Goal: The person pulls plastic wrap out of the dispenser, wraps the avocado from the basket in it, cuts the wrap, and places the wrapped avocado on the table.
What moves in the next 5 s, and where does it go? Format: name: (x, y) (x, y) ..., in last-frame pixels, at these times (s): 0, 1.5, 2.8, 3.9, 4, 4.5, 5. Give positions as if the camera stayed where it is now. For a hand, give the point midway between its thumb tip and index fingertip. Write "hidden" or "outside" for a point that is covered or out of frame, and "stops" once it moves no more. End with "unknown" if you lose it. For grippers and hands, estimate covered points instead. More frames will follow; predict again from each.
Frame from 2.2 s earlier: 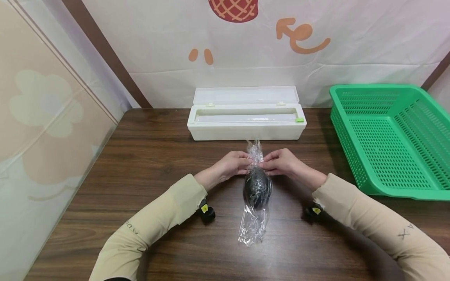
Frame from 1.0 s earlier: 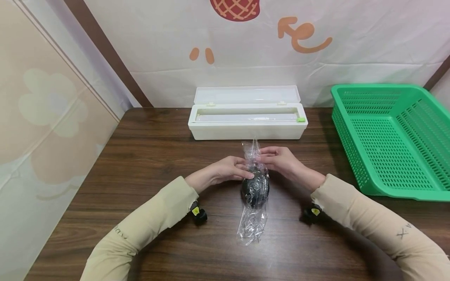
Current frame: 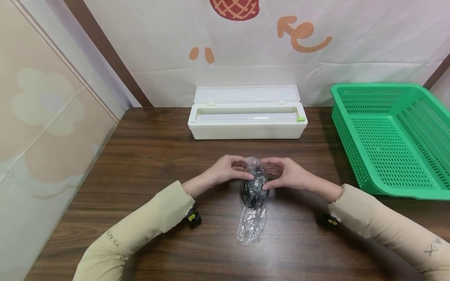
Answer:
left hand: (243, 170) (244, 179) (241, 175) (244, 181) stops
right hand: (251, 175) (252, 179) (248, 183) (245, 186) (245, 189) (249, 187) (250, 183)

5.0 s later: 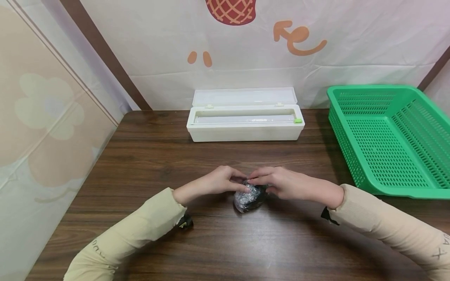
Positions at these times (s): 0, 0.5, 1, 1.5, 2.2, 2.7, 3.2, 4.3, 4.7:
left hand: (240, 184) (240, 184) (238, 186) (238, 180) (242, 168) (239, 163) (240, 170) stops
right hand: (249, 185) (251, 182) (252, 180) (251, 185) (251, 185) (251, 184) (252, 181) (248, 170) (248, 168)

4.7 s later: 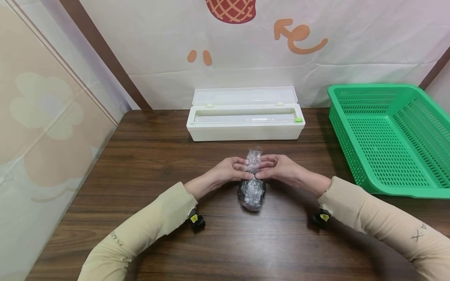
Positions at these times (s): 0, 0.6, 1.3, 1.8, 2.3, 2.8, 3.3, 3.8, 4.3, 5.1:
left hand: (241, 170) (242, 170) (242, 171) (242, 171) (243, 171) (241, 179) (240, 178) (241, 179) (240, 179) (240, 173)
right hand: (248, 167) (246, 171) (243, 173) (244, 178) (244, 182) stops

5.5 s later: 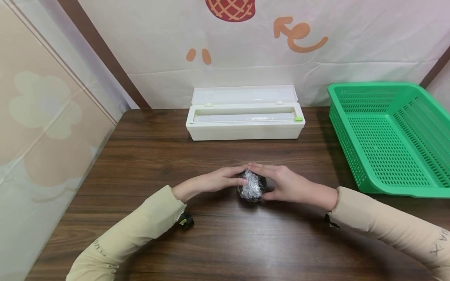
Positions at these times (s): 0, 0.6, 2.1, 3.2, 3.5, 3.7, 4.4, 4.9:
dark avocado in clear plastic wrap: (251, 186) (252, 182) (253, 164) (253, 162) (252, 158) (251, 159) stops
left hand: (240, 173) (240, 170) (241, 166) (239, 161) stops
right hand: (245, 182) (244, 183) (250, 160) stops

